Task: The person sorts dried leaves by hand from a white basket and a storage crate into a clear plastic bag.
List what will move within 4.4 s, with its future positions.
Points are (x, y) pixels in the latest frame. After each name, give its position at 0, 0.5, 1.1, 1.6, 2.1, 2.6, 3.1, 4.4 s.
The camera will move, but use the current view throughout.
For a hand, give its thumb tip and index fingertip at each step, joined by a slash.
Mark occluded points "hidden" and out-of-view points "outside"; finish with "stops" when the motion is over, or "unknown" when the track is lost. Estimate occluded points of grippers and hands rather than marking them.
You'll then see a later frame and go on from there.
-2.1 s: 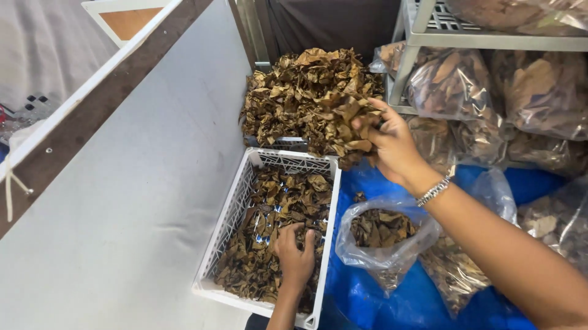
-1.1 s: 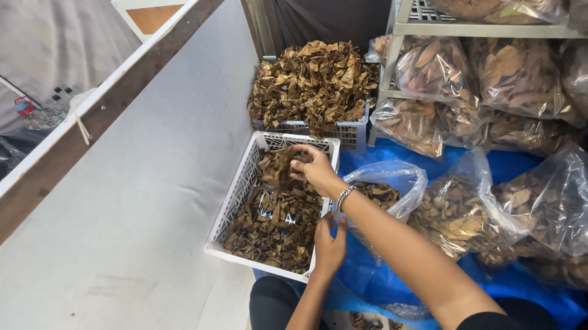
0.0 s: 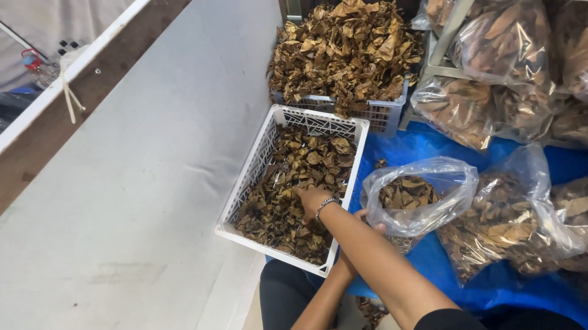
small open clear plastic bag of leaves: (413, 204) (411, 198) (410, 208) (418, 209) (425, 206) stops
handful of dried brown leaves: hidden (301, 182) (402, 166) (411, 186) (413, 193) hidden hidden hidden
left hand: (368, 219)/(364, 205) (375, 219)/(375, 208) (367, 208)/(372, 207) (372, 195)/(378, 202) (384, 191)/(389, 198) (384, 191)/(387, 197) (389, 196)/(392, 199) (388, 193)/(398, 198)
right hand: (304, 224)/(295, 190) (310, 187)/(300, 177) (390, 153)/(396, 140) (412, 195)/(409, 177) (415, 219)/(403, 193) (434, 190)/(426, 180) (444, 188)/(442, 173) (395, 205)/(388, 196)

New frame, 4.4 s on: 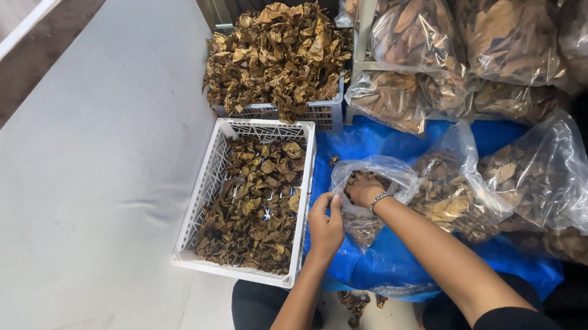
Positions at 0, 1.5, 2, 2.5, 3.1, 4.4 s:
small handful of dried brown leaves: hidden hidden hidden hidden (247, 205) (254, 181)
left hand: (335, 195)/(345, 198) (271, 228)/(269, 221) (250, 218)/(240, 205) (248, 219)/(243, 207) (238, 207)/(237, 202) (226, 208)/(226, 199)
right hand: (356, 199)/(348, 191) (305, 251)/(302, 243) (254, 219)/(254, 193) (259, 211)/(250, 199) (256, 212)/(250, 199) (248, 178)/(250, 171)

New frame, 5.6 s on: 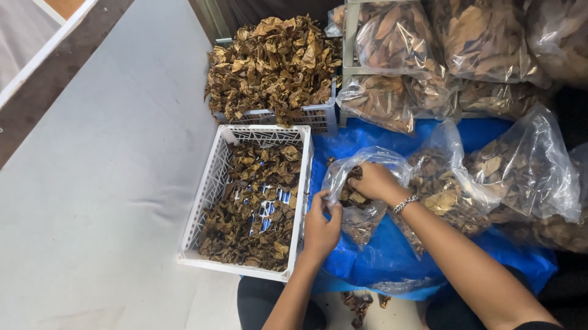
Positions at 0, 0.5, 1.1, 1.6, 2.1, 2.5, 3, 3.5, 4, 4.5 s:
small open clear plastic bag of leaves: (362, 195) (362, 195) (361, 196) (365, 198) (365, 199) (361, 196) (364, 197) (361, 194) (356, 202) (346, 194)
left hand: (338, 205)/(333, 194) (341, 205)/(332, 192) (338, 206)/(331, 193) (343, 208)/(350, 204) (338, 206)/(347, 200) (333, 206)/(341, 199) (332, 201)/(335, 195) (372, 212)/(379, 208) (378, 191)/(371, 177) (358, 193)/(358, 179)
right hand: (349, 185)/(357, 175) (353, 187)/(354, 171) (352, 186)/(347, 172) (350, 214)/(348, 195) (347, 202)/(346, 199) (344, 200)/(339, 193) (342, 198)/(335, 191) (380, 188)/(397, 160) (384, 172)/(381, 168) (367, 180)/(380, 165)

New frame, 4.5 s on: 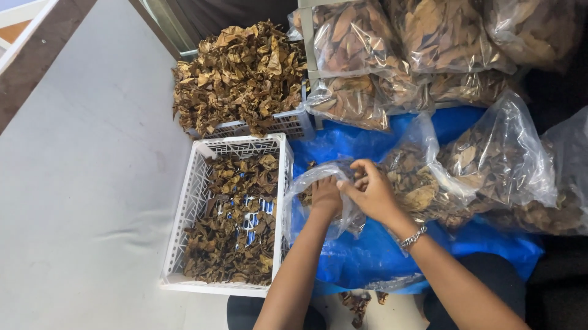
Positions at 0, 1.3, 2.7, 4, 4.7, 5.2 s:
small open clear plastic bag of leaves: (326, 200) (338, 196) (330, 204) (334, 202) stops
left hand: (338, 198)/(337, 183) (361, 190)/(349, 174) (338, 200)/(337, 200) (353, 200)/(334, 192) (351, 200)/(344, 191) (342, 192)/(341, 184)
right hand: (339, 188)/(353, 170) (377, 184)/(377, 191) (357, 198)/(352, 195) (359, 194)/(355, 199) (355, 191)/(353, 190) (361, 182)/(365, 175)

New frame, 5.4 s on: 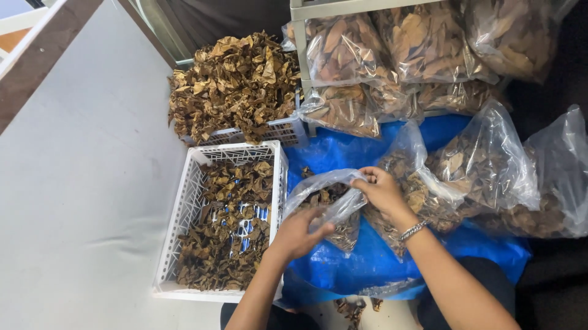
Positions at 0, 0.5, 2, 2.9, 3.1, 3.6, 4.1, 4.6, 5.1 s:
left hand: (336, 224)/(327, 211) (277, 195)/(280, 195) (311, 183)/(302, 154) (256, 226)/(254, 223) (254, 226)/(253, 224) (255, 221)/(255, 218) stops
right hand: (351, 182)/(356, 174) (351, 161)/(355, 149) (323, 217)/(319, 208) (342, 291)/(343, 268) (321, 312)/(323, 296) (294, 248)/(290, 234) (240, 125)/(242, 78) (240, 119)/(243, 93) (255, 112)/(249, 97)

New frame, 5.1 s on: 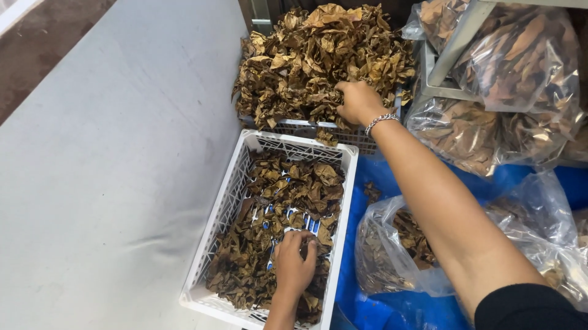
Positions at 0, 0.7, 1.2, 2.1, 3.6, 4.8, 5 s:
small open clear plastic bag of leaves: (400, 248) (400, 248) (400, 248) (421, 254) (422, 266) (408, 250) (402, 246)
handful of dried golden-brown leaves: (347, 95) (370, 74) (426, 73) (447, 229) hidden hidden hidden
left hand: (312, 241)/(313, 237) (311, 240)/(311, 237) (309, 239)/(310, 236) (424, 255)/(402, 234) (417, 256)/(425, 248) (354, 261)/(353, 250) (356, 266)/(350, 253)
right hand: (340, 110)/(335, 88) (367, 74)/(372, 47) (428, 69)/(446, 51) (442, 235)/(454, 200) (398, 236)/(389, 235) (382, 230)/(397, 250) (376, 233)/(377, 222)

